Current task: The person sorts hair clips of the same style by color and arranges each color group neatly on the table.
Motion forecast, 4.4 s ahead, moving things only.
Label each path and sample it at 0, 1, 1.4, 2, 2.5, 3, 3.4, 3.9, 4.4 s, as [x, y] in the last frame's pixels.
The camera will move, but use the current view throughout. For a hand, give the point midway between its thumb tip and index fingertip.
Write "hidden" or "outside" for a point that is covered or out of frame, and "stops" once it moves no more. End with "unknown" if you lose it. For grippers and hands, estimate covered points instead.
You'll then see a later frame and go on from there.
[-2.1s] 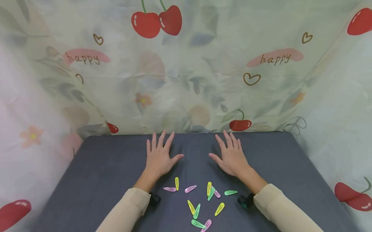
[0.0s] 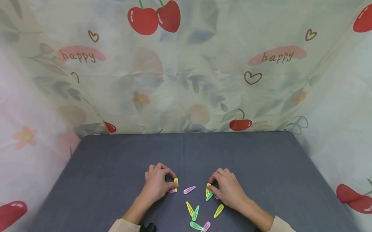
yellow hair clip: [208, 189] [211, 182] [220, 168] [234, 149] [234, 145] stops
yellow hair clip: [176, 184] [176, 184] [176, 184] [176, 184] [176, 184] [176, 184] [176, 184] [177, 185] [191, 160]
right hand: [208, 184] [209, 174] [217, 161] [231, 143] stops

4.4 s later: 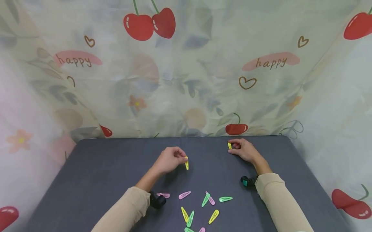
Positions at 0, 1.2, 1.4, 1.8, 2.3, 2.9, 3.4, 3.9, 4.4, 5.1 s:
yellow hair clip: [187, 164] [221, 145] stops
left hand: [186, 158] [219, 141] [221, 142] [220, 142] [221, 141] [227, 143] [218, 154] [218, 183] [217, 201] [213, 212]

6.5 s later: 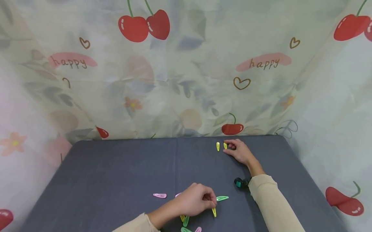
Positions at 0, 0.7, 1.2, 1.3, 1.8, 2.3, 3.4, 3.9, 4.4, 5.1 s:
yellow hair clip: [214, 211] [204, 171] [205, 152] [205, 150] [208, 146] stops
left hand: [215, 203] [205, 163] [206, 146] [206, 144] [209, 140] [211, 140] [209, 141] [206, 143] unknown

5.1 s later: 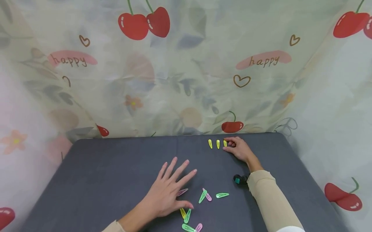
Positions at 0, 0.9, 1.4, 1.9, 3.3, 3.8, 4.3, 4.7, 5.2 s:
yellow hair clip: [183, 213] [183, 213] [186, 210] [186, 206] [192, 145] [202, 143] stops
left hand: [195, 186] [184, 207] [183, 207] [183, 202] [195, 141] [204, 140] [205, 141] [205, 141] [204, 137]

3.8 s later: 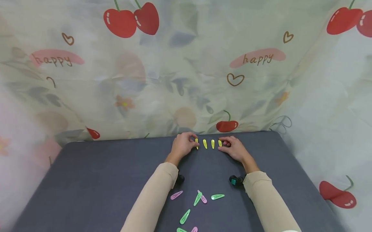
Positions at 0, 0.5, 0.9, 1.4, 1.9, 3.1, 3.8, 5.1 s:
right hand: [218, 142] [218, 143] [218, 143] [218, 142] [220, 139] [207, 163] [199, 189] [199, 194]

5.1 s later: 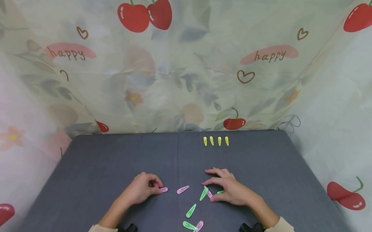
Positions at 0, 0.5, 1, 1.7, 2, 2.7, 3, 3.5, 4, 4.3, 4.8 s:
pink hair clip: [163, 189] [163, 189] [159, 166] [158, 144] stops
pink hair clip: [209, 194] [209, 194] [209, 194] [209, 194] [209, 194] [209, 194] [212, 192] [213, 189] [213, 183] [208, 168] [189, 158]
left hand: [164, 187] [163, 186] [162, 162] [161, 142] [161, 141] [161, 145] stops
right hand: [205, 189] [205, 189] [205, 189] [206, 189] [206, 190] [207, 189] [210, 187] [217, 186] [212, 181] [206, 167] [187, 153]

